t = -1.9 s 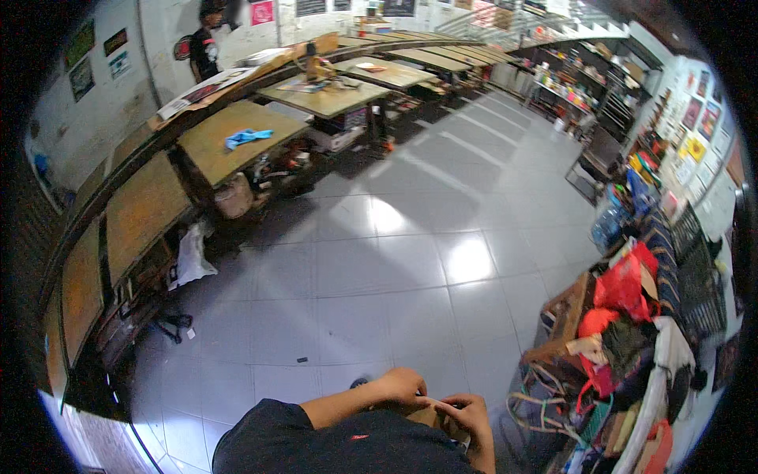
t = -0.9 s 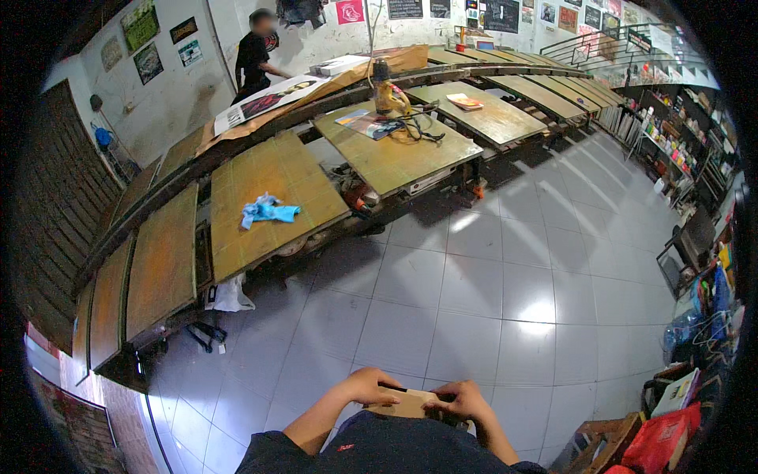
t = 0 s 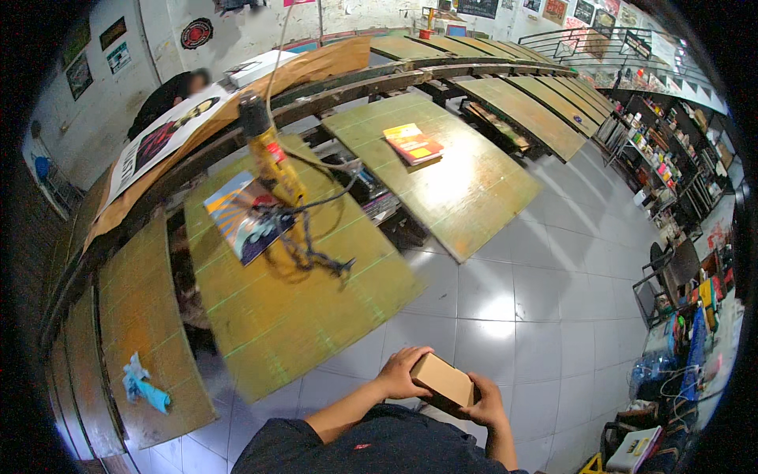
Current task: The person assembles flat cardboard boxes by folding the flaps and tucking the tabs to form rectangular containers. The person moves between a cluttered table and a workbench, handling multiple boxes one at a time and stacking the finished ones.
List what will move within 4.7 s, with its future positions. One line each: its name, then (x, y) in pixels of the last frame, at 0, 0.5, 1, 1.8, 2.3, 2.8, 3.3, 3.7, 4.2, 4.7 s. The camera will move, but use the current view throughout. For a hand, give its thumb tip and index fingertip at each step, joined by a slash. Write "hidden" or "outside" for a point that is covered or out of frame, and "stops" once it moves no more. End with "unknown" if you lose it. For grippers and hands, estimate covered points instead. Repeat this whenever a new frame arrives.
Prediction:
brown cardboard box: (444, 382) (537, 290) (524, 153) (506, 160) (507, 160) (506, 163) (516, 153) (511, 159) stops
left hand: (429, 392)/(432, 350) (530, 285)/(520, 244) (490, 225)/(457, 205) (520, 176)/(513, 171) (519, 181)/(509, 173) (517, 185)/(505, 173) (523, 183)/(523, 182) (518, 185)/(514, 183) (517, 181)/(515, 176) (514, 179)/(511, 175)
right hand: (456, 408)/(468, 377) (552, 321)/(565, 293) (541, 175)/(554, 148) (527, 179)/(519, 162) (525, 174)/(520, 161) (517, 139)/(502, 118) (527, 159)/(515, 143) (529, 164)/(521, 154) stops

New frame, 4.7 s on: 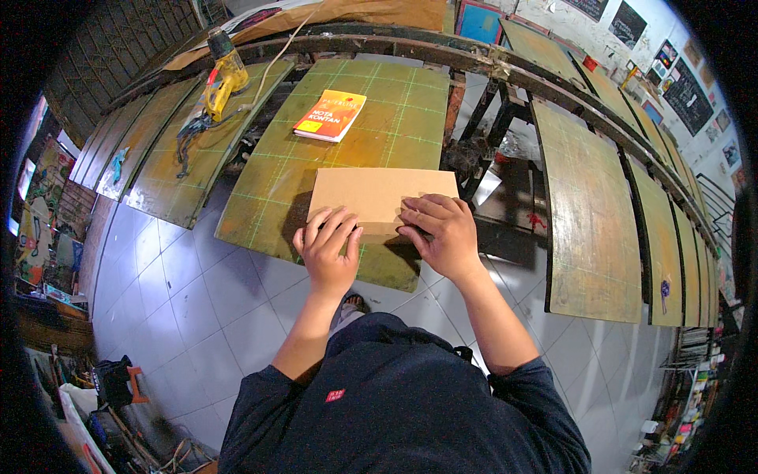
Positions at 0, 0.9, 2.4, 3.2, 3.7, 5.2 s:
brown cardboard box: (383, 200) (383, 197) (386, 200) (134, 231) (98, 154) hidden
left hand: (358, 230)/(354, 219) (358, 228)/(356, 224) (341, 240)/(328, 218) (131, 278)/(128, 270) (113, 229)/(114, 226) (79, 275)/(80, 276)
right hand: (407, 229)/(406, 215) (407, 229)/(408, 220) (450, 248)/(467, 226) (177, 217)/(191, 211) (149, 131)/(157, 135) (71, 209)/(68, 209)

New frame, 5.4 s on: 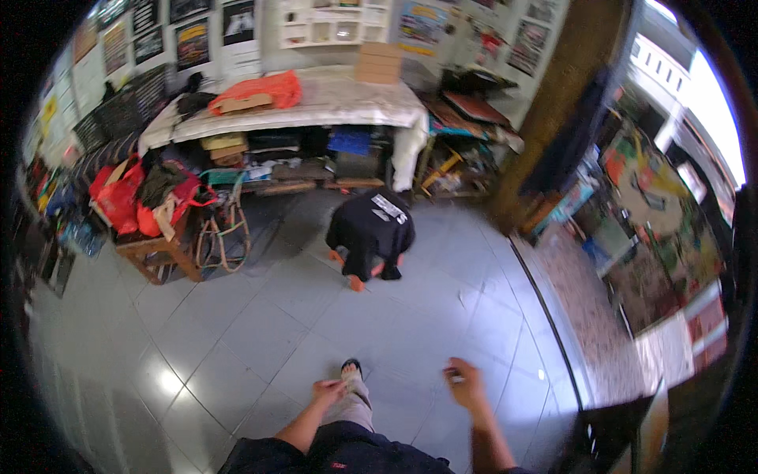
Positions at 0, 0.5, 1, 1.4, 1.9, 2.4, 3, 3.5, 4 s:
left hand: (346, 382)/(344, 385) (280, 387)/(281, 384) (269, 281)/(267, 281) (245, 148)/(247, 151) (230, 109)/(234, 109) (249, 125)/(254, 128) (78, 300)/(84, 356) (163, 393)/(180, 416) (207, 453)/(218, 457)
right hand: (447, 377)/(449, 362) (449, 344)/(445, 346) (382, 246)/(385, 249) (308, 124)/(307, 119) (310, 112)/(311, 112) (296, 137)/(297, 137) (189, 204)/(187, 207) (195, 279)/(192, 282) (124, 342)/(122, 343)

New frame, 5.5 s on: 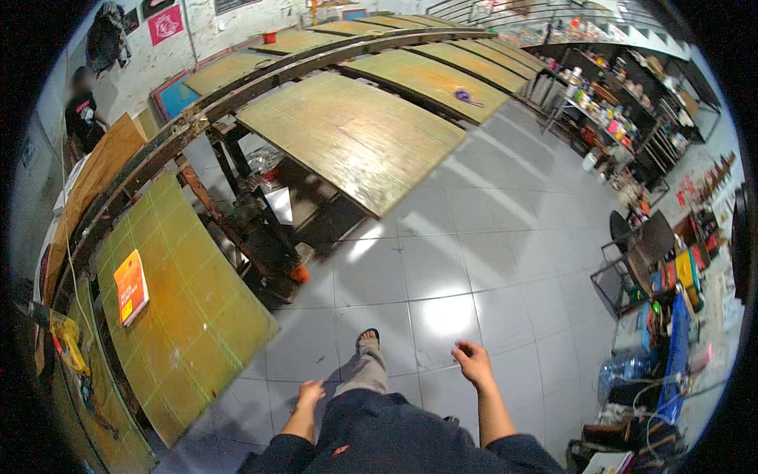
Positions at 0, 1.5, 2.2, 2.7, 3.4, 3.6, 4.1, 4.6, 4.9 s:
left hand: (323, 382)/(321, 386) (332, 227)/(323, 252) (325, 227)/(322, 253) (327, 226)/(326, 249) (327, 223)/(325, 248) (327, 225)/(323, 250) (325, 226)/(323, 252) (324, 227)/(324, 249) (326, 224)/(327, 243)
right hand: (454, 353)/(457, 349) (462, 109)/(463, 96) stops

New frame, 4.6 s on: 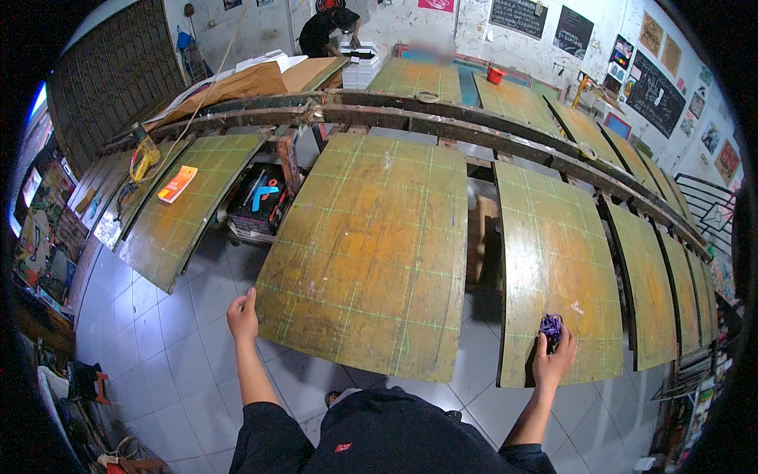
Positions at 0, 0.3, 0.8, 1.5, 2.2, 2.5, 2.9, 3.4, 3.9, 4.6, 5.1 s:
purple rag: (551, 328) (550, 327) (530, 307) (285, 299) (447, 177) (372, 175) (329, 316) (428, 291) (457, 186) (409, 337) (322, 454)
left hand: (251, 289)/(250, 298) (252, 289)/(254, 298) (258, 291)/(264, 297) (283, 315)/(284, 312) (264, 312)/(260, 310) (261, 313)/(257, 311) (259, 307)/(256, 306) (252, 307)/(251, 305) (254, 309)/(252, 306) (254, 378)/(245, 371) (313, 443)/(336, 445)
right hand: (544, 337)/(565, 327) (548, 335)/(563, 327) (529, 311)/(535, 303) (295, 305)/(287, 291) (450, 178)/(451, 177) (373, 177)/(375, 173) (336, 326)/(330, 314) (438, 299)/(433, 286) (459, 191)/(464, 186) (411, 348)/(411, 337) (317, 457)/(329, 445)

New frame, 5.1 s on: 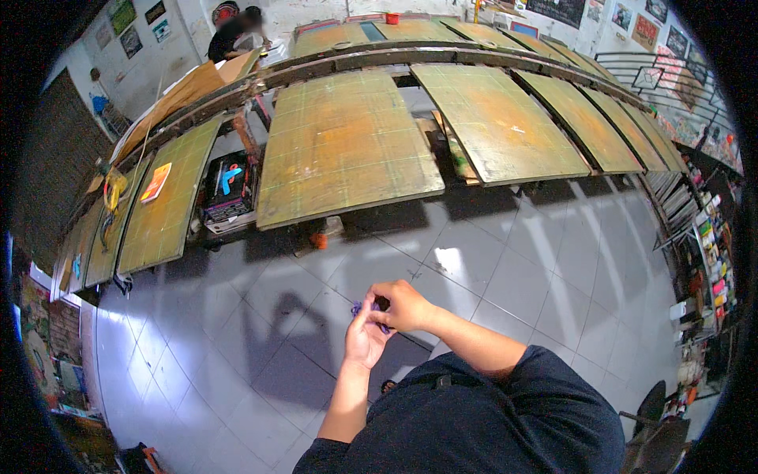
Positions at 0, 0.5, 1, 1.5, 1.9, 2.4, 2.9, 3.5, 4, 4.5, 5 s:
purple rag: (372, 314) (495, 156) (518, 166) (503, 176) (486, 173) (457, 169) (314, 201) (182, 244) (160, 220) (144, 238) (110, 299)
left hand: (358, 303)/(380, 299) (490, 142)/(501, 154) (524, 170)/(524, 158) (508, 173)/(503, 160) (464, 157)/(467, 150) (471, 157)/(468, 152) (353, 264)/(310, 262) (197, 354)/(206, 351) (168, 312)/(173, 319) (158, 310)/(163, 314) (131, 353)/(132, 352)
right hand: (369, 319)/(374, 301) (542, 172)/(544, 168) (532, 155)/(538, 155) (532, 157)/(536, 157) (534, 158)/(538, 157) (541, 153)/(544, 148) (337, 291)/(322, 282) (182, 241)/(173, 230) (161, 221)/(157, 223) (145, 234)/(142, 238) (111, 297)/(108, 300)

